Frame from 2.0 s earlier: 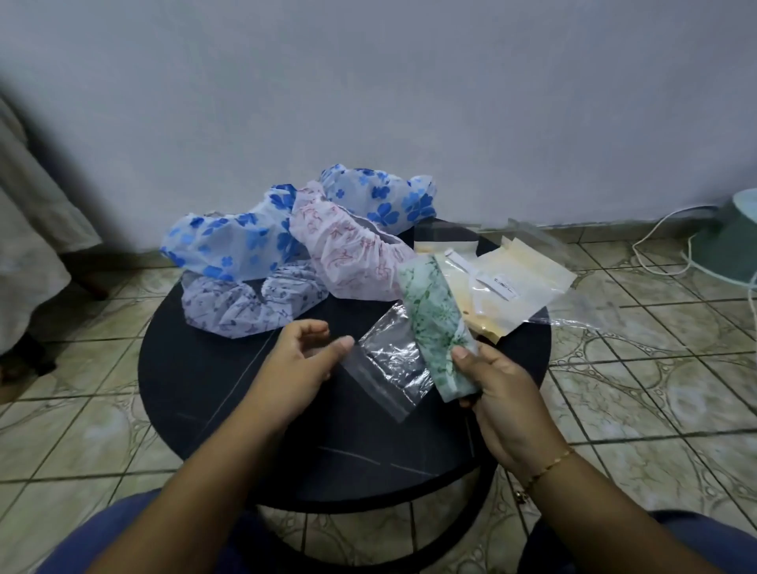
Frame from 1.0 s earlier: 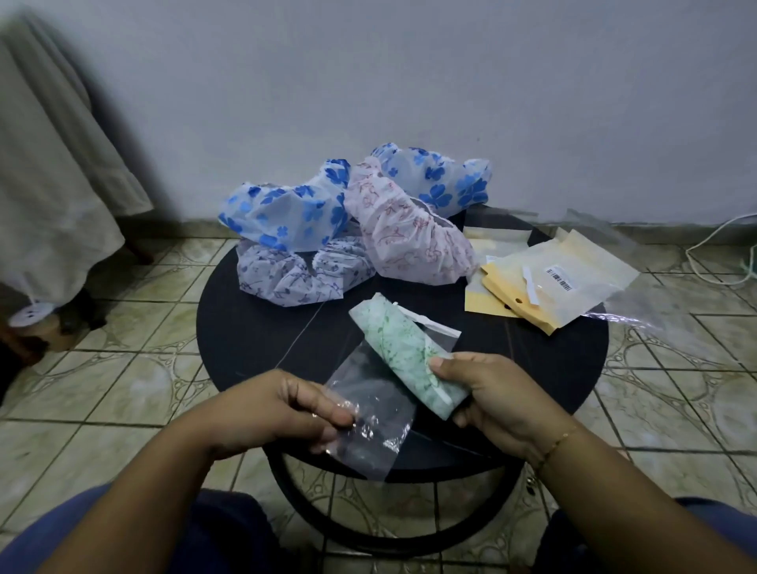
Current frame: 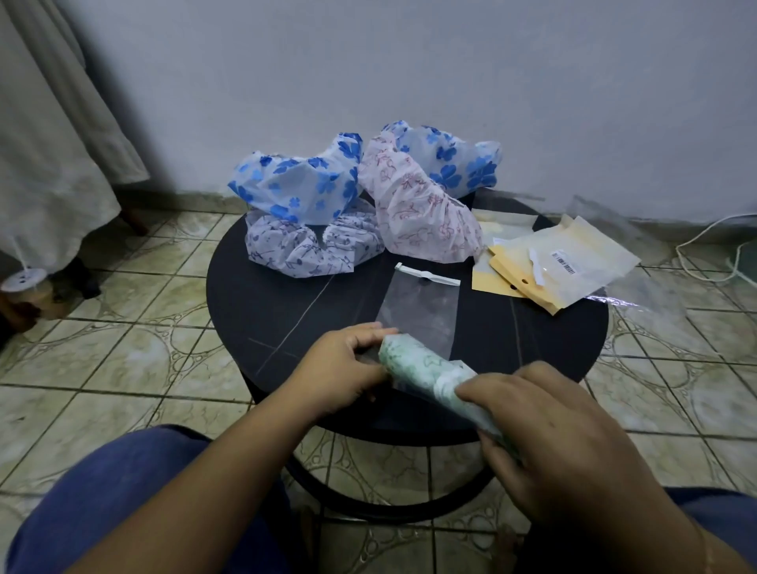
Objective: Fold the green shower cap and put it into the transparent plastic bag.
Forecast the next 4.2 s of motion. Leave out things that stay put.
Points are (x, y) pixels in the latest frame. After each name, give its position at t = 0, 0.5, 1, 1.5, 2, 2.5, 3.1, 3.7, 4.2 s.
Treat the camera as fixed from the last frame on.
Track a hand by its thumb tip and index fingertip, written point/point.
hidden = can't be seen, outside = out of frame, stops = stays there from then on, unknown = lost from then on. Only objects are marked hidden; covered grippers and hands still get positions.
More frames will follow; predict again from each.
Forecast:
green shower cap: (450, 383) (426, 367) (412, 350) (410, 345) (419, 336) (419, 361) (420, 325) (422, 325) (417, 344)
transparent plastic bag: (418, 320) (418, 318) (419, 317) (416, 317) (415, 309) (420, 309) (412, 302) (405, 294) (412, 304)
left hand: (394, 369)/(403, 328) (392, 376)/(403, 323) (420, 369)/(419, 319) (401, 362)/(407, 310) (403, 364)/(413, 310) (399, 372)/(407, 302) (408, 356)/(410, 303) (408, 367)/(413, 306) (409, 369)/(414, 303)
right hand: (484, 414)/(458, 385) (448, 401)/(426, 400) (425, 388)/(402, 384) (424, 382)/(404, 369) (418, 374)/(394, 362) (423, 382)/(419, 355) (417, 359)/(396, 338) (415, 371)/(399, 365) (423, 381)/(401, 363)

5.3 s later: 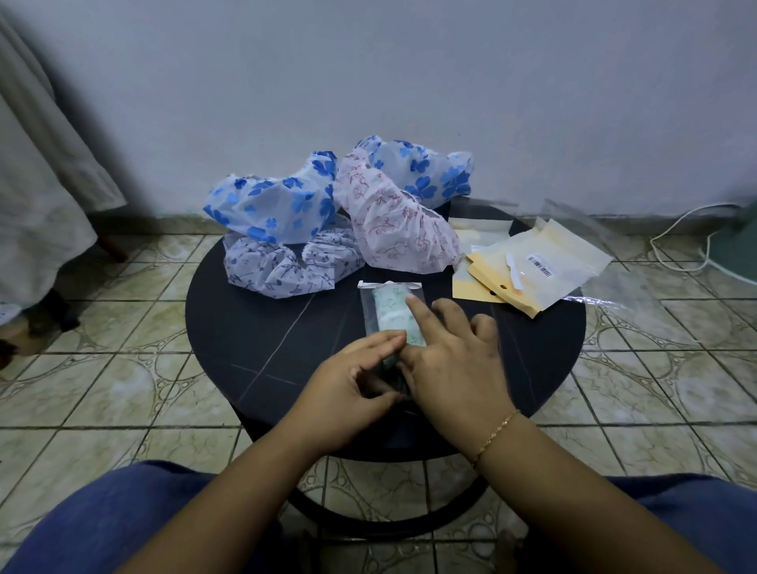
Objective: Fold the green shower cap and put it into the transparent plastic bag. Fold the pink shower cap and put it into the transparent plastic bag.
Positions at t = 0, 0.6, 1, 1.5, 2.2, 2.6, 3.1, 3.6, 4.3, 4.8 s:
green shower cap: (396, 320) (397, 327) (398, 308) (392, 321) (487, 329) (528, 257) (511, 255) (498, 249) stops
transparent plastic bag: (396, 329) (397, 339) (399, 315) (392, 327) (491, 341) (531, 265) (513, 261) (498, 252) stops
pink shower cap: (393, 221) (393, 221) (393, 221) (393, 221) (393, 221) (393, 221) (393, 221) (391, 222) (394, 234) (395, 313)
left hand: (397, 399)/(414, 335) (372, 371)/(395, 326) (393, 346)/(410, 319) (380, 362)/(403, 332) (457, 366)/(478, 327) (496, 287)/(502, 265) (487, 278)/(481, 258) (385, 265)/(388, 265) (326, 240)/(388, 255) (290, 277)/(331, 295)
right hand: (408, 389)/(414, 377) (453, 365)/(418, 307) (441, 367)/(399, 348) (436, 365)/(390, 342) (504, 338)/(509, 339) (544, 268)/(546, 260) (543, 254)/(534, 258) (405, 274)/(438, 212) (429, 282)/(408, 255) (448, 393)/(427, 357)

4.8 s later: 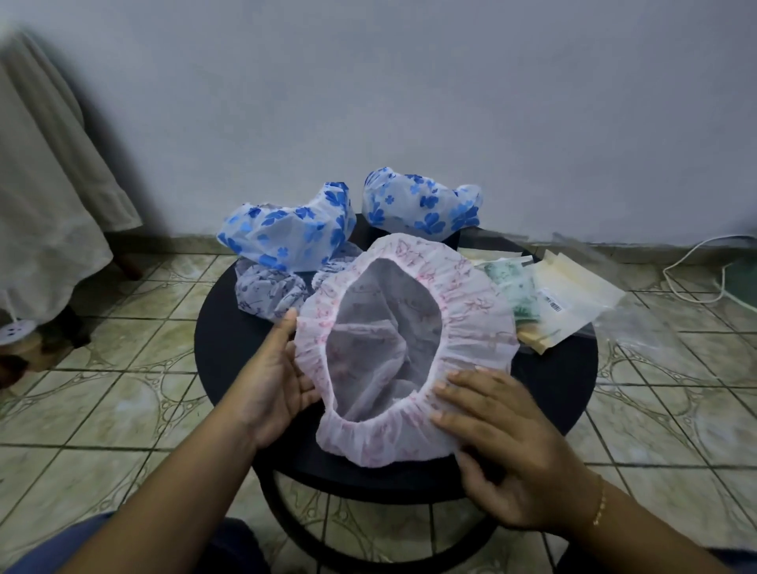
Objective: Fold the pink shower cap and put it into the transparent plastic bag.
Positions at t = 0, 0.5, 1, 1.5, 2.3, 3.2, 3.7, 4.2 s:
pink shower cap: (402, 347) (405, 370) (415, 377) (392, 399) (383, 398) (399, 406) (403, 405) (405, 403)
left hand: (298, 309)/(338, 327) (315, 315)/(337, 332) (287, 286)/(339, 326) (342, 315)/(375, 334) (324, 332)/(313, 360) (333, 339)/(328, 332) (319, 336)/(310, 326) (388, 397)/(371, 327)
right hand: (455, 436)/(434, 398) (477, 326)/(489, 279) (469, 325)/(476, 287) (384, 383)/(397, 335) (394, 385)/(402, 337) (409, 366)/(404, 360) (416, 345)/(404, 338) (404, 365)/(418, 327)

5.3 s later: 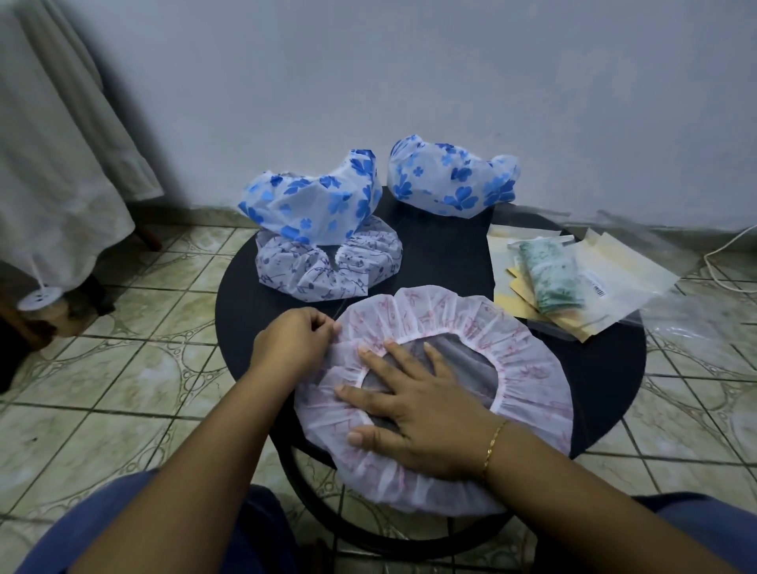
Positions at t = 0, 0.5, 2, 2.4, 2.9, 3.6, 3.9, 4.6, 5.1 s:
pink shower cap: (435, 396) (429, 393) (421, 391) (411, 391) (408, 384) stops
left hand: (340, 320)/(333, 336) (347, 303)/(350, 297) (410, 356)/(385, 307) (460, 457)/(453, 343) (470, 435)/(458, 329) (471, 473)/(460, 346) (483, 450)/(464, 337) (428, 379)/(391, 310) (434, 394)/(391, 302)
right hand: (354, 434)/(331, 380) (422, 334)/(438, 293) (467, 335)/(460, 306) (465, 368)/(485, 324) (518, 367)/(515, 348) (519, 428)/(569, 434) (511, 393)/(537, 392) (439, 365)/(459, 317) (519, 344)/(539, 332)

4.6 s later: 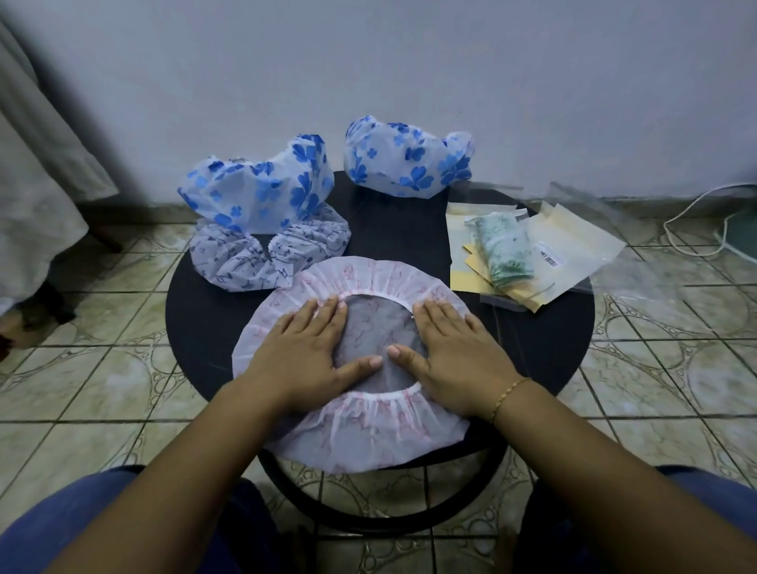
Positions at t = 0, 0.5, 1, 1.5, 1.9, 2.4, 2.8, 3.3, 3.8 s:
pink shower cap: (365, 361) (365, 360) (367, 364) (378, 357) (390, 347) (388, 347) (379, 349) (381, 348) (386, 341)
left hand: (379, 358)/(346, 294) (381, 372)/(345, 285) (368, 414)/(338, 301) (392, 411)/(365, 298) (442, 405)/(422, 317) (428, 349)/(381, 301) (351, 377)/(359, 326) (341, 386)/(329, 288) (388, 312)/(395, 290)
right hand: (393, 344)/(414, 296) (469, 318)/(491, 305) (455, 327)/(464, 336) (438, 333)/(420, 311) (398, 331)/(397, 283) (390, 338)/(388, 281) (357, 352)/(361, 290) (340, 369)/(355, 307) (348, 372)/(369, 302)

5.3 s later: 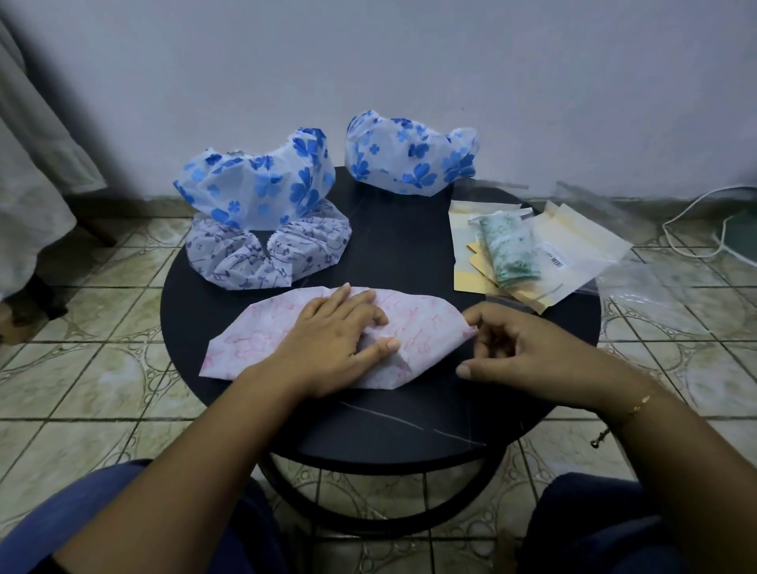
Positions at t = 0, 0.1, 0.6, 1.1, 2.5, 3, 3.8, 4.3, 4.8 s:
pink shower cap: (343, 336) (345, 337) (354, 342) (362, 341) (370, 348) (376, 348) (351, 347) (369, 315) (380, 307)
left hand: (400, 340)/(391, 320) (395, 339)/(394, 315) (407, 359)/(404, 302) (398, 352)/(400, 295) (254, 322)/(247, 340) (260, 357)/(242, 325) (299, 388)/(325, 387) (389, 389)/(387, 354) (394, 384)/(388, 355)
right hand: (451, 370)/(446, 340) (444, 357)/(453, 364) (474, 363)/(504, 395) (376, 345)/(372, 299) (310, 357)/(319, 302) (307, 356)/(319, 299) (338, 320)/(351, 293) (374, 337)/(380, 338) (428, 393)/(408, 352)

